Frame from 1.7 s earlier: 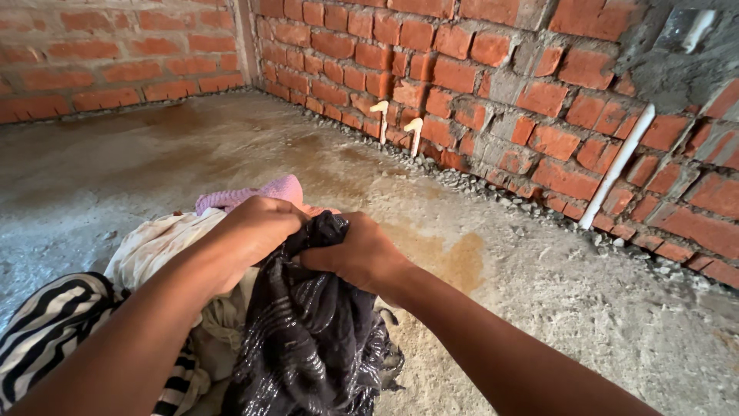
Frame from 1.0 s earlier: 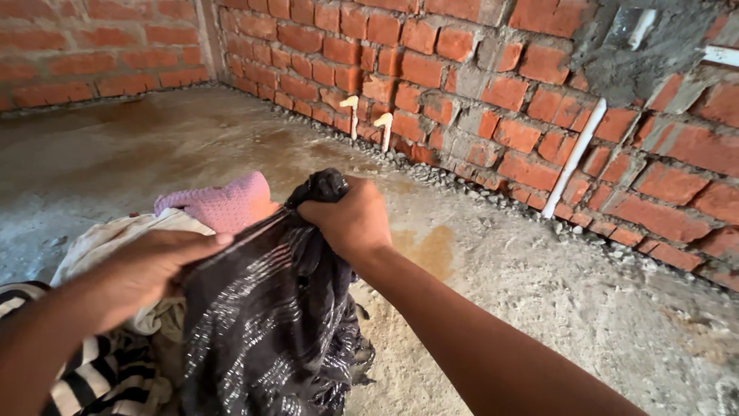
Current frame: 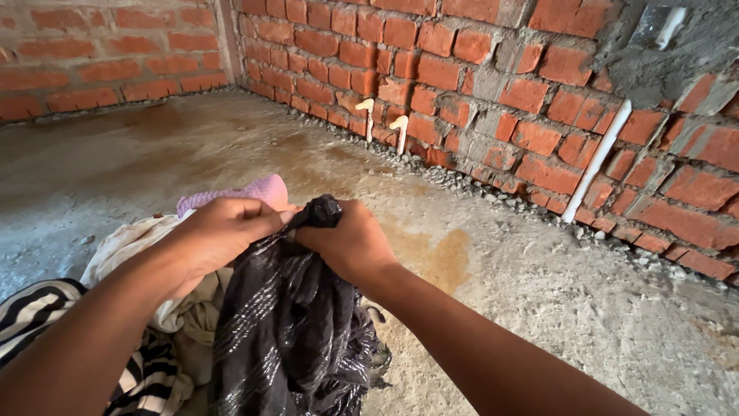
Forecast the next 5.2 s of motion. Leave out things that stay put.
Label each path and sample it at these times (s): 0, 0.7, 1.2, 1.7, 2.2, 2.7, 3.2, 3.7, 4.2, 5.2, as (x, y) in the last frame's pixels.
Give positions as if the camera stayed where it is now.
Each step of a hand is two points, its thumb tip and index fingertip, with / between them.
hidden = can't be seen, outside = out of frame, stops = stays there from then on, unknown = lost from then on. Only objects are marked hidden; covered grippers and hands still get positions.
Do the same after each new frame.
black scarf with silver stripes: (294, 318) (295, 315) (302, 311) (290, 299) (293, 312) (294, 310) (298, 312) (290, 307) (276, 285) (281, 312)
left hand: (288, 216)/(284, 234) (268, 263)/(261, 266) (272, 295)/(256, 297) (195, 179)/(195, 197) (261, 217)/(268, 218) (272, 216)/(267, 213) (263, 292)/(250, 284) (225, 211)/(219, 223) (213, 110)/(213, 110) (257, 200)/(259, 200)
right hand: (298, 237)/(307, 230) (317, 211)/(324, 212) (323, 205)/(332, 207) (301, 220)/(306, 211) (280, 233)/(293, 225) (281, 235)/(285, 222) (298, 231)/(307, 217) (298, 226)/(308, 213) (276, 201)/(286, 184) (294, 233)/(304, 216)

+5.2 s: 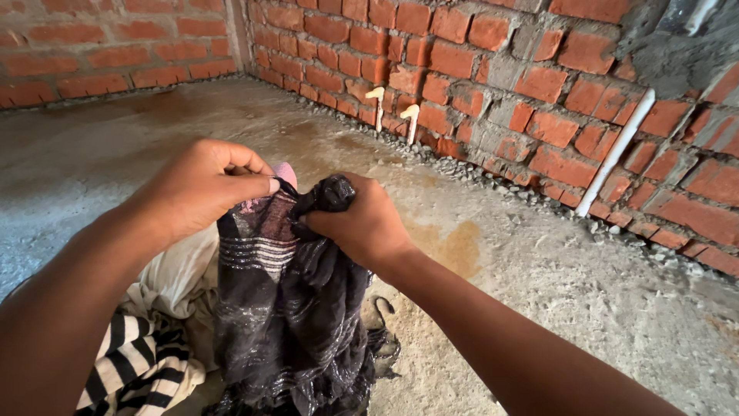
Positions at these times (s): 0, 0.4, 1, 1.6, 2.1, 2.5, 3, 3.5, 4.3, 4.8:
left hand: (271, 187)/(273, 188) (266, 187)/(271, 187) (265, 189)/(272, 186) (267, 184)/(270, 182) (266, 177)/(268, 175) (267, 177)/(269, 175) (284, 172)/(292, 169) (284, 181)/(284, 181) (275, 168)/(274, 172) (302, 172)/(303, 175)
right hand: (308, 221)/(318, 205) (306, 224)/(319, 206) (307, 225)/(318, 210) (303, 228)/(314, 213) (303, 228)/(317, 212) (302, 228)/(314, 200) (301, 226)/(310, 215) (312, 213)/(321, 203) (303, 215)/(311, 184) (303, 217)/(310, 204)

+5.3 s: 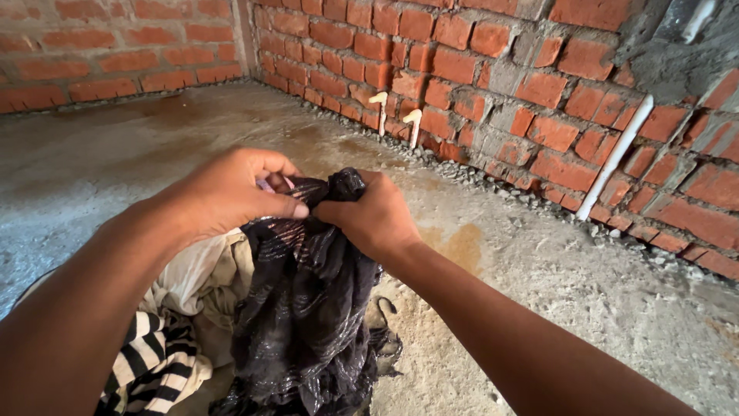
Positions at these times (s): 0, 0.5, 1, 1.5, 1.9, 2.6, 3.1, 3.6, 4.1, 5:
black scarf with silver stripes: (303, 300) (307, 300) (307, 299) (305, 296) (300, 283) (305, 272) (297, 285) (300, 302) (307, 303) (306, 279)
left hand: (302, 214)/(305, 197) (274, 252)/(261, 241) (246, 269)/(232, 256) (230, 206)/(207, 218) (217, 143)/(202, 153) (236, 113)/(232, 135) (272, 156)/(274, 151) (299, 186)/(286, 184) (286, 226)/(266, 231) (238, 152)/(214, 167)
right hand: (321, 211)/(330, 202) (324, 206)/(332, 195) (326, 205)/(335, 196) (326, 206)/(332, 195) (328, 198)/(336, 181) (346, 186)/(353, 179) (343, 192)/(353, 180) (290, 230)/(286, 205) (323, 219)/(330, 214) (345, 181)/(350, 173)

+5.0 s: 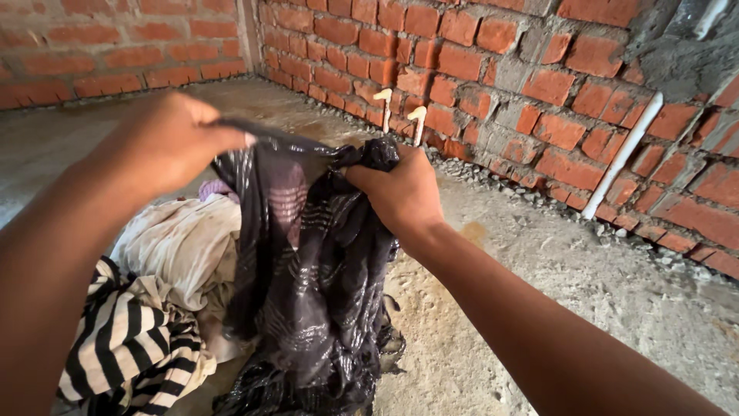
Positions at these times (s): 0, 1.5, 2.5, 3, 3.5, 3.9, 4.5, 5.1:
black scarf with silver stripes: (309, 272) (309, 274) (308, 291) (312, 289) (318, 283) (310, 260) (315, 272) (321, 272)
left hand: (243, 143)/(218, 158) (296, 149)/(284, 158) (292, 188)/(281, 176) (284, 228)/(274, 213) (257, 197)/(242, 206) (264, 120)/(261, 131) (287, 221)/(278, 192) (284, 157)/(290, 158)
right hand: (351, 174)/(355, 166) (352, 179)/(363, 169) (314, 213)/(322, 203) (331, 196)/(341, 172) (352, 173)/(358, 168) (362, 161)/(370, 155) (376, 167)/(395, 156) (372, 176)/(385, 167)

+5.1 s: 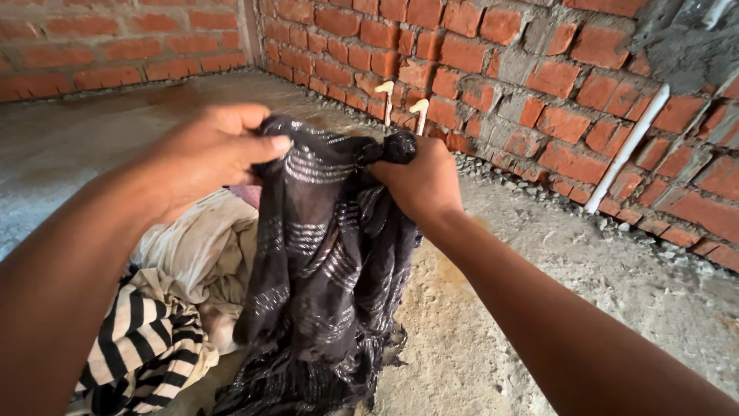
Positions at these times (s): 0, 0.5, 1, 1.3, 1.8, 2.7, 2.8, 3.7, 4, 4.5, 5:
black scarf with silver stripes: (323, 266) (298, 247) (294, 274) (294, 277) (298, 276) (298, 234) (294, 230) (308, 257) (309, 272) (306, 271) (306, 281)
left hand: (286, 148)/(292, 150) (262, 107)/(260, 94) (277, 159)/(264, 165) (287, 161)/(293, 167) (300, 206)/(280, 206) (252, 82)/(250, 99) (253, 69)/(258, 77) (279, 127)/(286, 138) (266, 166)/(264, 168) (289, 161)/(288, 173) (301, 173)/(298, 171)
right hand: (375, 169)/(389, 160) (368, 175)/(381, 167) (354, 179)/(364, 170) (308, 194)/(320, 142) (326, 177)/(341, 165) (353, 167)/(359, 156) (349, 165)/(354, 154) (359, 162)/(369, 151) (344, 177)/(350, 145) (328, 193)/(332, 157) (309, 198)/(318, 187)

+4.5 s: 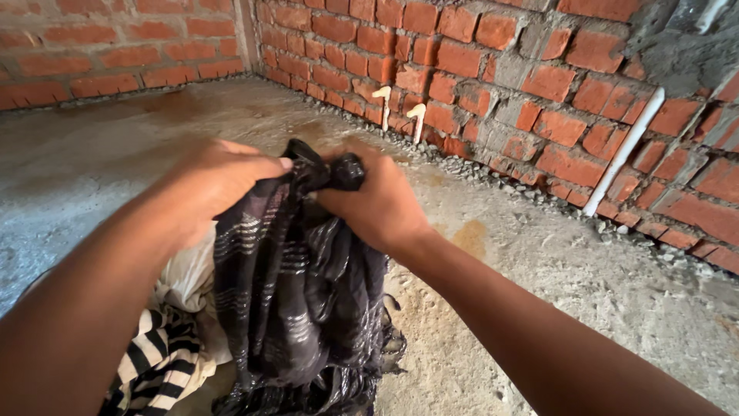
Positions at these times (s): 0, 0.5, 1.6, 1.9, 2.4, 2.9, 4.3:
left hand: (283, 169)/(281, 181) (294, 182)/(292, 180) (236, 251)/(238, 252) (224, 204)/(241, 209) (257, 162)/(257, 175) (254, 184)/(252, 213) (293, 207)/(287, 228)
right hand: (321, 201)/(325, 165) (302, 207)/(312, 195) (301, 202)/(314, 197) (306, 196)/(320, 188) (329, 175)/(334, 165) (343, 171)/(352, 162) (325, 189)/(329, 181)

